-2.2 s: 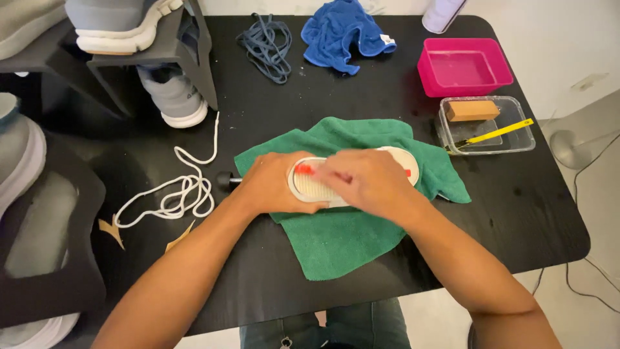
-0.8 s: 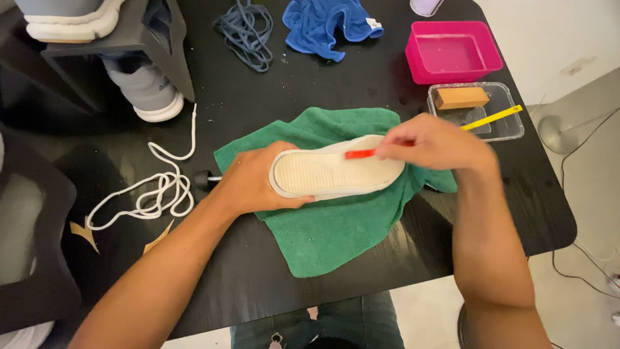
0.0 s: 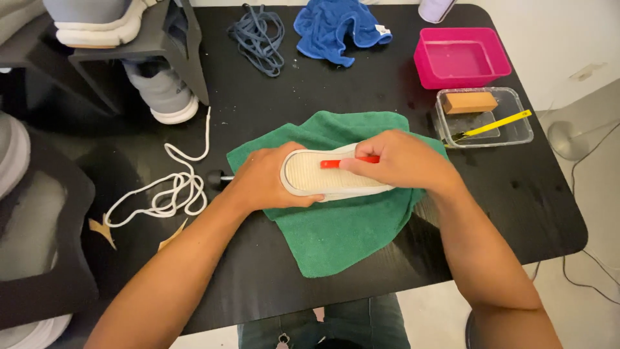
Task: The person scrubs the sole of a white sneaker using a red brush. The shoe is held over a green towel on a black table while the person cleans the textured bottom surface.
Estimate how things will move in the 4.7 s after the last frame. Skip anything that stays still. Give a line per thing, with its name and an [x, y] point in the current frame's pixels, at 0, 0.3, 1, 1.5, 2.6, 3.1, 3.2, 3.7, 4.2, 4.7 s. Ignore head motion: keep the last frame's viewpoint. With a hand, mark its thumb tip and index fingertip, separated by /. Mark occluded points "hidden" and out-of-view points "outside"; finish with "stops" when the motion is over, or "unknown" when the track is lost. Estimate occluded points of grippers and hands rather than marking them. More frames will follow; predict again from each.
white sneaker: [337, 174] [333, 180] [340, 165] [342, 167] [348, 171] [345, 170] [344, 168] [331, 159] [335, 161] [334, 169]
red brush: [366, 160] [352, 166] [358, 170] [354, 180] [377, 163] [354, 166] [356, 167] [346, 163] [354, 163] [359, 155]
right hand: [346, 164]/[372, 174] [330, 172]/[359, 183] [337, 171]/[375, 183] [332, 181]/[375, 190] [384, 169]/[379, 178] [357, 170]/[362, 178] [366, 164]/[386, 178] [325, 166]/[368, 174] [333, 167]/[373, 176] [339, 160]/[374, 165]

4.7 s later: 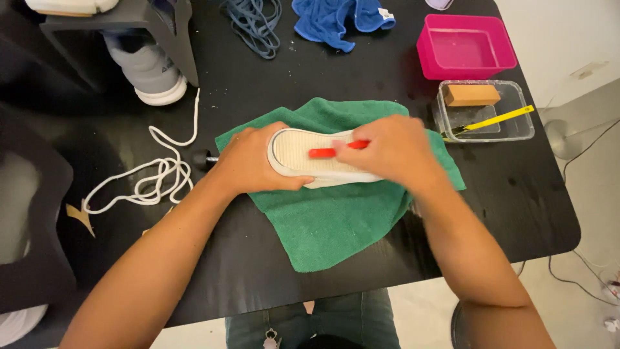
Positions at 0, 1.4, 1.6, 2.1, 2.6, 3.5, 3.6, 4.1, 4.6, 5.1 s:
white sneaker: [329, 160] [336, 158] [319, 163] [311, 164] [318, 165] [320, 170] [344, 162] [344, 160] [335, 165] [326, 168]
red brush: [356, 145] [363, 137] [336, 143] [332, 143] [336, 143] [339, 148] [363, 140] [368, 134] [353, 140] [339, 141]
left hand: [307, 185]/[295, 140] [310, 183]/[296, 144] [311, 186]/[295, 143] [315, 185]/[298, 145] [313, 190]/[295, 146] [325, 192]/[303, 150] stops
right hand: [335, 150]/[372, 157] [349, 136]/[378, 145] [320, 140]/[344, 149] [315, 139]/[344, 153] [318, 142]/[339, 152] [327, 147]/[352, 154] [351, 140]/[377, 148] [353, 131]/[377, 141] [334, 135]/[363, 146] [320, 134]/[351, 147]

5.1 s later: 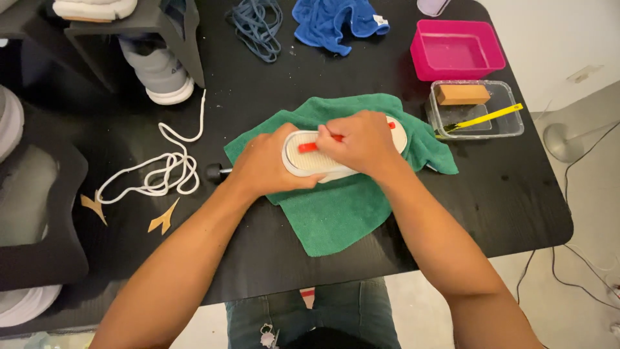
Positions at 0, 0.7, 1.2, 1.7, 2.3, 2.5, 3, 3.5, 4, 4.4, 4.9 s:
white sneaker: [325, 162] [340, 155] [341, 154] [337, 154] [328, 158] [338, 154] [314, 162] [316, 160] [317, 156] [315, 160] [326, 143]
red brush: [337, 138] [340, 141] [361, 130] [352, 130] [335, 131] [347, 127] [327, 141] [339, 145] [335, 139] [333, 143] [342, 152]
right hand: [319, 131]/[348, 143] [343, 130]/[362, 142] [348, 125]/[373, 137] [336, 119]/[362, 136] [322, 117]/[346, 138] [332, 115]/[357, 134] [310, 129]/[336, 149] [325, 138]/[353, 153] [322, 127]/[346, 148] [316, 135]/[345, 147] [322, 151]/[352, 154]

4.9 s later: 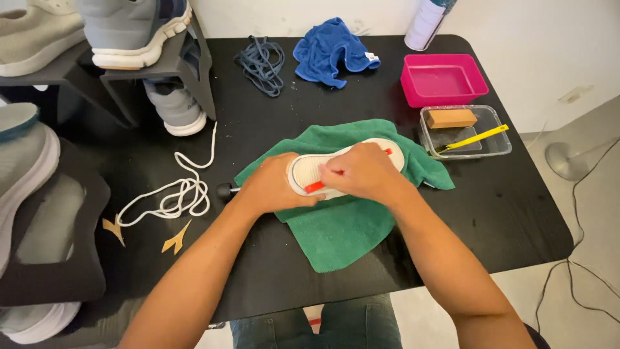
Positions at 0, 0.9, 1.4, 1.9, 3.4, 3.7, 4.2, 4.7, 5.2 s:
white sneaker: [325, 165] [324, 163] [318, 178] [316, 172] [339, 175] [342, 174] [346, 171] [322, 181] [324, 172]
red brush: [340, 174] [341, 174] [332, 160] [339, 169] [449, 139] [466, 136] [463, 132] [341, 167] [339, 182]
right hand: [321, 173]/[350, 175] [326, 168]/[353, 176] [319, 150]/[345, 166] [326, 165]/[352, 174] [458, 135]/[461, 142] [478, 127]/[474, 137] [475, 123]/[469, 138] [321, 169]/[339, 176] [312, 190]/[351, 190]

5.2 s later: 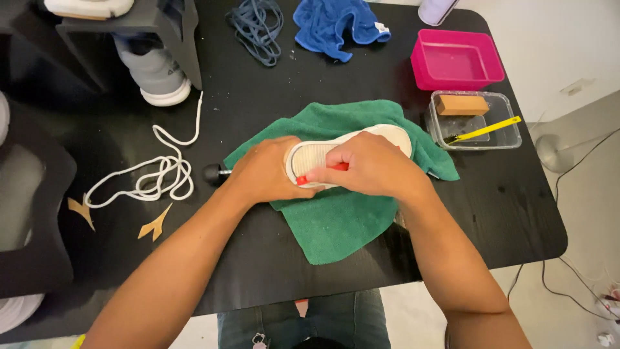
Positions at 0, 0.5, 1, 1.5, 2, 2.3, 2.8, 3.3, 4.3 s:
white sneaker: [323, 155] [319, 165] [333, 153] [337, 152] [330, 163] [321, 166] [335, 149] [324, 150] [355, 58]
red brush: [339, 168] [337, 148] [358, 162] [365, 155] [352, 149] [345, 152] [353, 170] [347, 158] [440, 94]
left hand: [315, 195]/[306, 161] [316, 189]/[305, 156] [323, 185]/[307, 156] [323, 184]/[304, 149] [323, 193]/[308, 149] [323, 193]/[311, 148] [326, 189]/[309, 148] [324, 188]/[304, 156] [331, 148]/[272, 72]
right hand: [309, 174]/[352, 177] [305, 148]/[343, 162] [333, 168]/[369, 174] [352, 162]/[349, 149] [340, 149]/[335, 142] [331, 157]/[333, 153] [334, 175]/[331, 177] [331, 161]/[329, 164] [427, 82]/[427, 97]

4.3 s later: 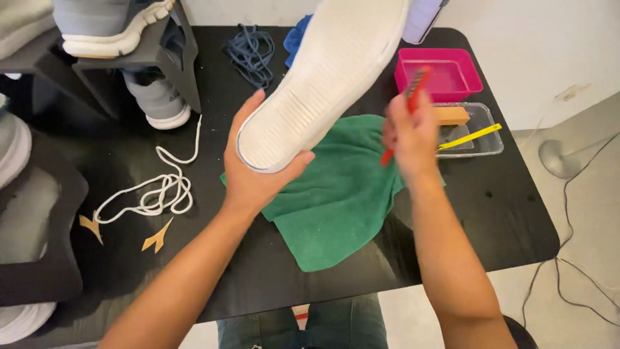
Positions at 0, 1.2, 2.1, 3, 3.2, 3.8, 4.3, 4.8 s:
white sneaker: [325, 78] [321, 85] [297, 91] [301, 90] [301, 89] [295, 88] [314, 81] [279, 75]
red brush: [409, 105] [372, 114] [375, 122] [358, 157] [356, 156] [348, 167] [385, 105] [345, 78]
left hand: [310, 157]/[253, 93] [279, 109]/[305, 80] [292, 145]/[312, 90] [271, 115]/[315, 93] [268, 115]/[301, 94] [265, 123]/[287, 145] [275, 103]/[314, 95] [255, 111]/[282, 61]
right hand: [396, 95]/[398, 108] [359, 148]/[366, 133] [386, 121]/[374, 137] [347, 155]/[352, 159] [346, 155]/[350, 162] [334, 163]/[342, 173] [369, 103]/[370, 96] [342, 93]/[338, 65]

